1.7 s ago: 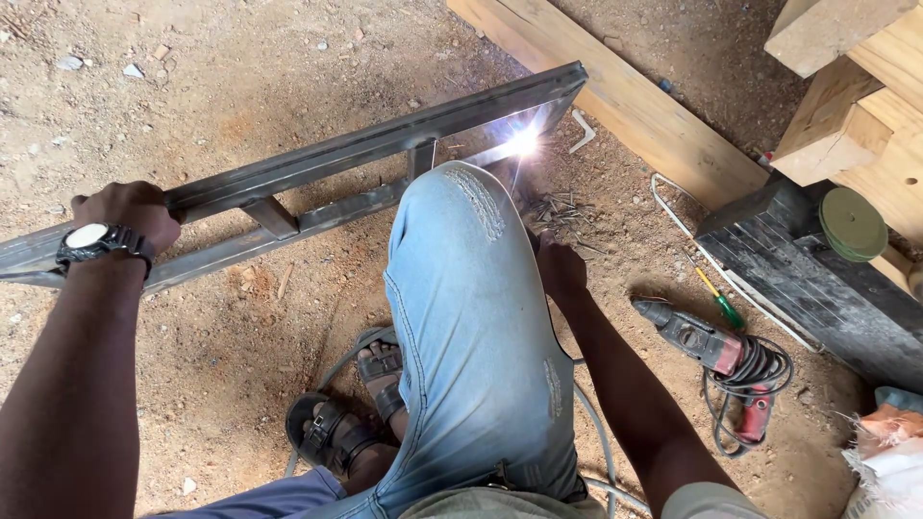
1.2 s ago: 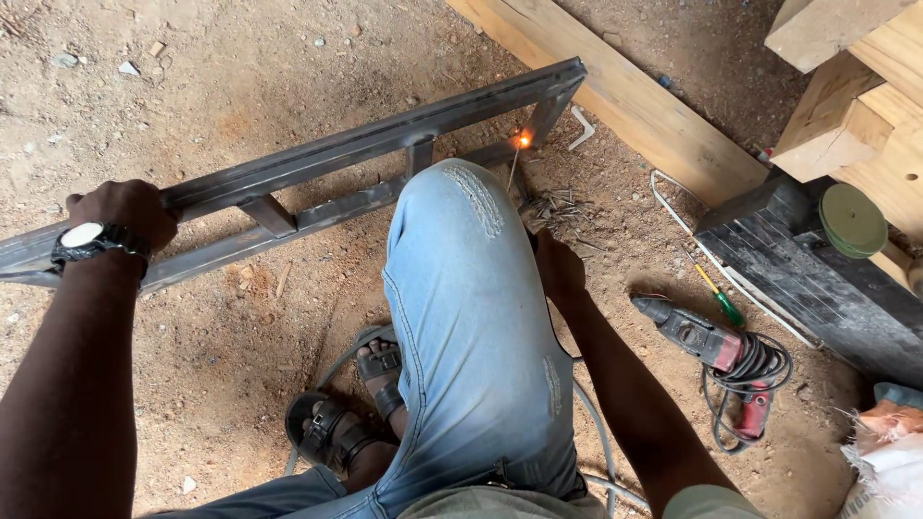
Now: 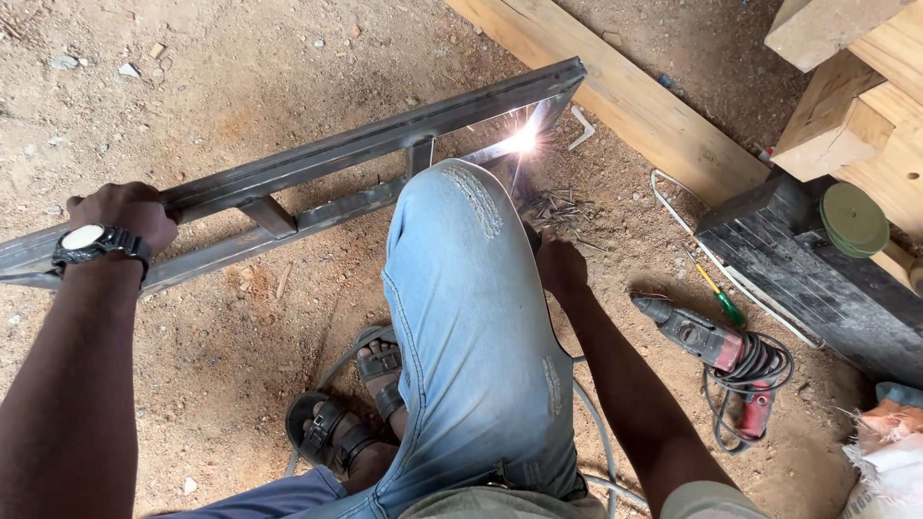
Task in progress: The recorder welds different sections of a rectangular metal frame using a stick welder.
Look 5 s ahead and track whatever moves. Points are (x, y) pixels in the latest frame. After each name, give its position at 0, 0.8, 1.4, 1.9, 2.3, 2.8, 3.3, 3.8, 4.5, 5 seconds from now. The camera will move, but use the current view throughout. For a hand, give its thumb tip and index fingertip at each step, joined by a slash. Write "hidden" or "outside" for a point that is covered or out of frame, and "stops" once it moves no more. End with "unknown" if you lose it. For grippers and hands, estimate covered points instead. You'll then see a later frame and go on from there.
right hand: (536, 247)/(546, 245) (534, 248)/(544, 244) (528, 240)/(544, 241) (532, 239)/(546, 240) (531, 244)/(546, 241) (531, 244)/(547, 245) (530, 244)/(549, 240) (526, 235)/(546, 237) (526, 234)/(548, 229) (516, 239)/(546, 224)

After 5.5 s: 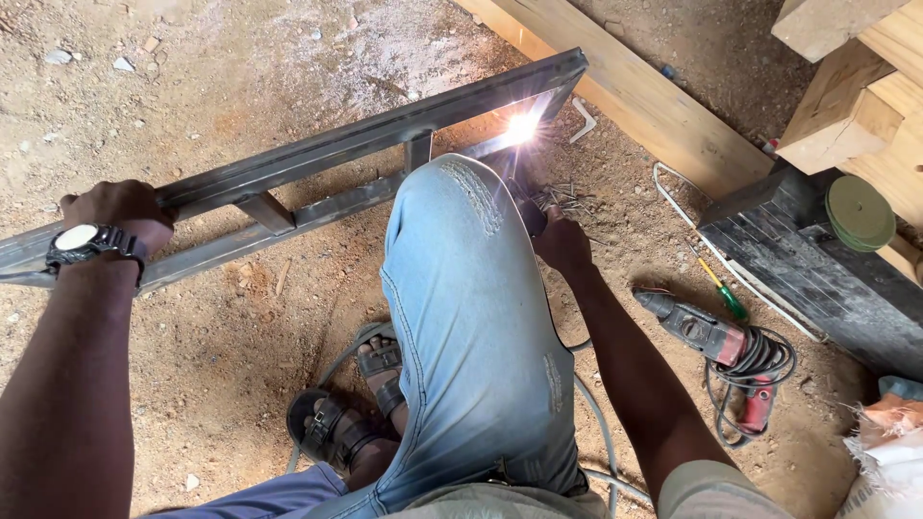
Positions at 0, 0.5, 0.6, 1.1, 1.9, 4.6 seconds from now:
left hand: (174, 215)/(152, 227) (173, 215)/(153, 217) (173, 215)/(152, 217) (175, 215)/(155, 222) (174, 219)/(155, 227) (143, 205)/(145, 199)

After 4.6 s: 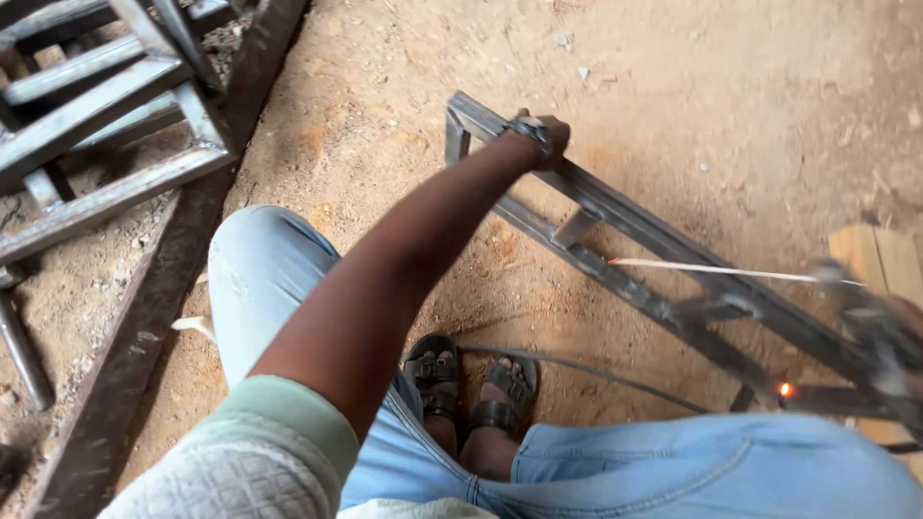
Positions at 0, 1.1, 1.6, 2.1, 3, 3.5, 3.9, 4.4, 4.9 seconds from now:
left hand: (550, 155)/(550, 151) (535, 140)/(546, 124) (530, 142)/(544, 127) (531, 135)/(539, 125) stops

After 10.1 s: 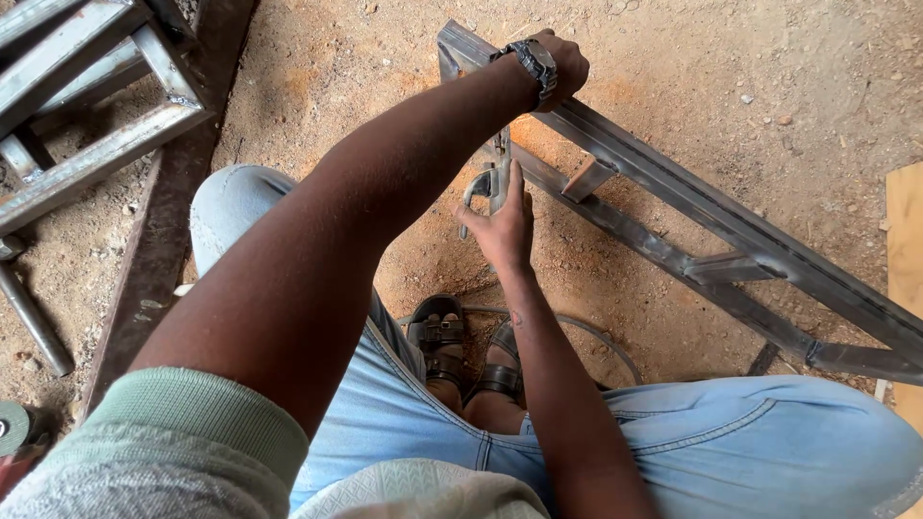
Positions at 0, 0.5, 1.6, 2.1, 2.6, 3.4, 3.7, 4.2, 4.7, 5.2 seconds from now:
welding electrode holder with rod: (493, 182) (491, 185) (488, 186) (489, 184) (493, 180) (493, 181) (490, 182) (497, 176) (497, 179) (542, 208)
left hand: (541, 95)/(553, 81) (543, 93)/(555, 79) (540, 96)/(550, 84) (547, 94)/(556, 82) (545, 95)/(553, 82) (544, 94)/(555, 78) (544, 92)/(556, 77) (544, 93)/(553, 79) (543, 86)/(545, 78) (564, 94)/(569, 95)
right hand: (452, 211)/(518, 161) (452, 214)/(515, 162) (451, 214)/(512, 164) (451, 211)/(513, 160) (454, 206)/(518, 161) (452, 208)/(518, 162) (453, 209)/(517, 163) (457, 202)/(523, 160) (455, 204)/(520, 160) (545, 259)/(563, 183)

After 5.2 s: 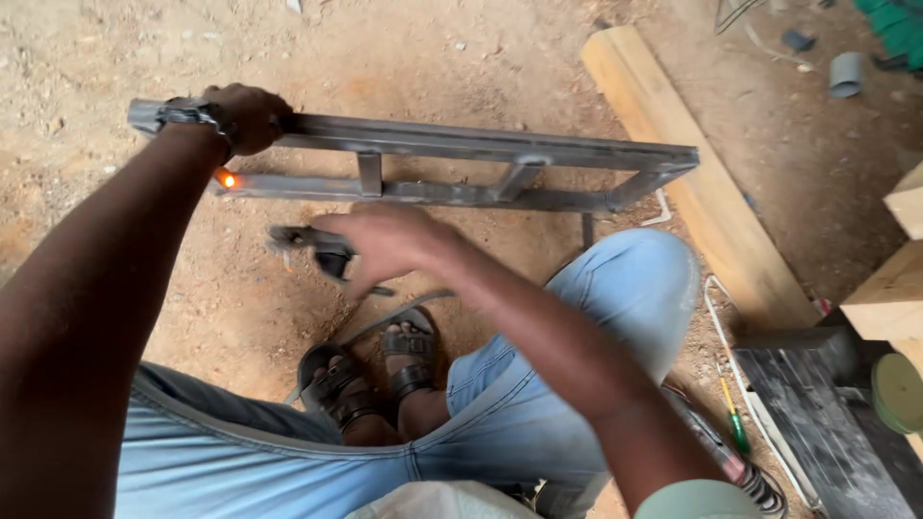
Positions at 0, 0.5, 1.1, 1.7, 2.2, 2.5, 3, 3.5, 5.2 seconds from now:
welding electrode holder with rod: (323, 245) (452, 157) (263, 105) (241, 118) (248, 114) (249, 120) (244, 119) (249, 122) (847, 226)
left hand: (285, 125)/(293, 122) (286, 161)/(267, 134) (273, 192)/(269, 157) (279, 161)/(265, 131) (284, 159)/(270, 132) (281, 161)/(268, 135) (275, 158)/(272, 133) (277, 161)/(281, 139) unknown
right hand: (356, 287)/(328, 211) (481, 233)/(427, 129) (295, 185)/(256, 69) (291, 155)/(229, 76) (299, 149)/(237, 71) (292, 157)/(233, 76) (288, 160)/(227, 76) (296, 164)/(234, 77) (800, 243)/(856, 216)

